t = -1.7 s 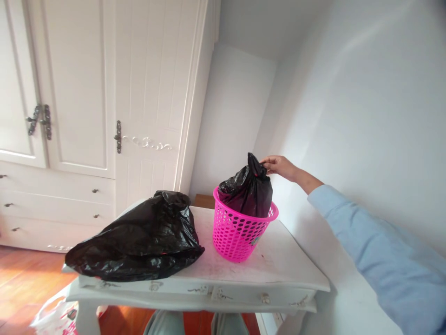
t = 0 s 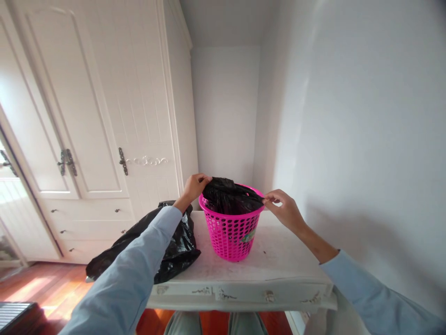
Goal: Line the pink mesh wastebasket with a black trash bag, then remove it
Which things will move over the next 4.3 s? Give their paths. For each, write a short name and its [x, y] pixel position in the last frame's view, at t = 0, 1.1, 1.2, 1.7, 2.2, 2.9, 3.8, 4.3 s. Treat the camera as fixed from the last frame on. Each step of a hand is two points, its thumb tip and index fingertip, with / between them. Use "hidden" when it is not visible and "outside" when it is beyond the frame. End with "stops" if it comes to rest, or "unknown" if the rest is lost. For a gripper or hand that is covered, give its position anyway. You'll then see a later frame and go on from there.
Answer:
black trash bag: [232, 198] [230, 195] [230, 194] [234, 194] [234, 199] [240, 219] [242, 222] [241, 223]
left hand: [212, 178]/[212, 183] [205, 174]/[207, 177] [191, 175]/[193, 180] [169, 191]/[170, 188] [224, 210]/[223, 195] [211, 255]/[211, 248] [209, 210]/[202, 196] [199, 192]/[198, 188]
right hand: [265, 200]/[264, 200] [249, 184]/[248, 179] [260, 183]/[261, 178] [285, 193]/[289, 186] [262, 196]/[248, 188] [278, 228]/[274, 221] [281, 230]/[276, 223] [266, 215]/[262, 205]

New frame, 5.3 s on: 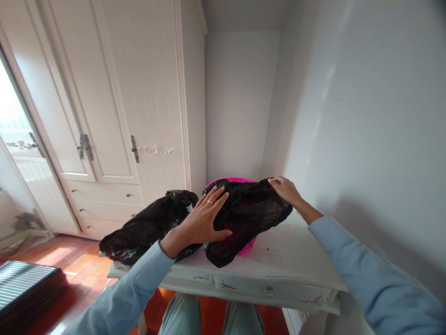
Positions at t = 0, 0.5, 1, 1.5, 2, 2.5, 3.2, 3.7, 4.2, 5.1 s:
black trash bag: [245, 215] [237, 208] [238, 207] [240, 209] [242, 208] [234, 210] [239, 202] [241, 205] [245, 204] [250, 206]
left hand: [227, 231]/[229, 194] [205, 200]/[201, 198] [202, 202]/[199, 197] [203, 232]/[201, 213] [206, 225]/[204, 211] [211, 215]/[209, 213] [204, 184]/[203, 189] [205, 198]/[205, 206] [210, 215]/[209, 211] [222, 203]/[225, 193]
right hand: [269, 179]/[269, 185] [261, 189]/[263, 195] [278, 183]/[276, 181] [236, 264]/[225, 255] [237, 247]/[226, 239] [242, 217]/[238, 211] [251, 220]/[242, 215] [265, 216]/[258, 215] [279, 220]/[276, 213] [268, 241]/[263, 235]

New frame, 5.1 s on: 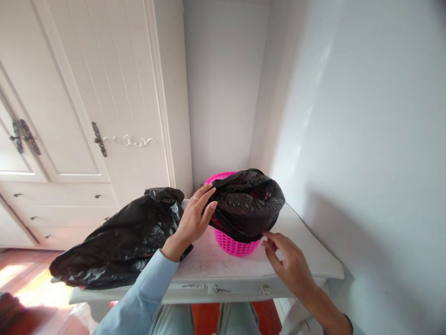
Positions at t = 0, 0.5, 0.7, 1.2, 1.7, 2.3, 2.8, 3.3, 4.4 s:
black trash bag: [246, 204] [242, 202] [240, 206] [244, 209] [249, 209] [244, 207] [243, 214] [242, 216] [249, 212]
pink mesh wastebasket: [236, 245] [236, 245] [236, 245] [236, 245] [236, 245] [236, 245] [236, 245] [239, 262] [246, 253]
left hand: [214, 204]/[217, 190] [213, 190]/[212, 188] [205, 197]/[207, 197] [203, 222]/[199, 214] [212, 197]/[207, 192] [198, 205]/[188, 200] [203, 228]/[200, 227] [199, 213]/[206, 203] [222, 229]/[215, 197]
right hand: [268, 242]/[262, 235] [246, 216]/[240, 207] [264, 219]/[253, 216] [285, 213]/[274, 209] [285, 222]/[275, 210] [276, 225]/[267, 219] [281, 227]/[271, 218] [259, 243]/[268, 220] [293, 202]/[287, 192]

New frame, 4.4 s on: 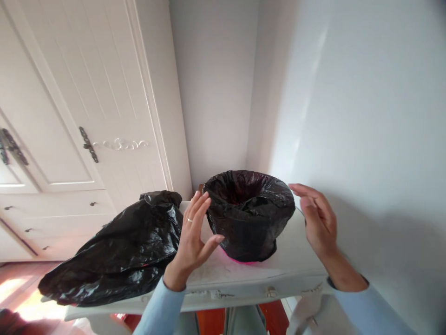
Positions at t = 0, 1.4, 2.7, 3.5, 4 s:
black trash bag: [248, 215] [236, 224] [236, 223] [235, 213] [240, 220]
left hand: [219, 235]/[210, 200] [225, 240]/[223, 213] [271, 270]/[277, 240] [252, 261]/[255, 237] [205, 254]/[198, 237]
right hand: [295, 201]/[288, 190] [259, 205]/[270, 209] [276, 234]/[278, 238] [273, 241]/[258, 221] [277, 252]/[288, 225]

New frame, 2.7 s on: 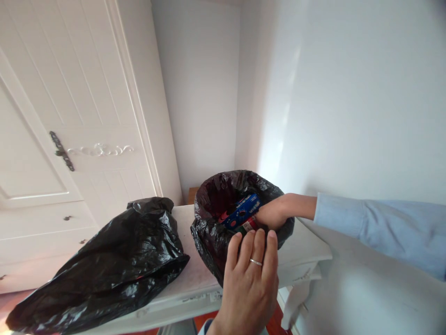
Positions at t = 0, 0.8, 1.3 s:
black trash bag: [233, 223] [232, 214] [237, 220]
left hand: [269, 262]/[273, 234] [252, 257]/[254, 233] [206, 257]/[197, 241]
right hand: [270, 230]/[272, 233] [269, 236]/[255, 219] [272, 247]/[280, 221]

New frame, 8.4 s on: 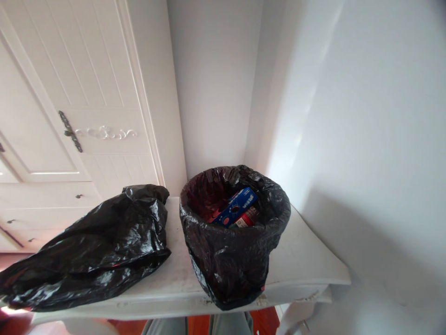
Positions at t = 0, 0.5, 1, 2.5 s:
black trash bag: [233, 234] [233, 234] [233, 234] [233, 216]

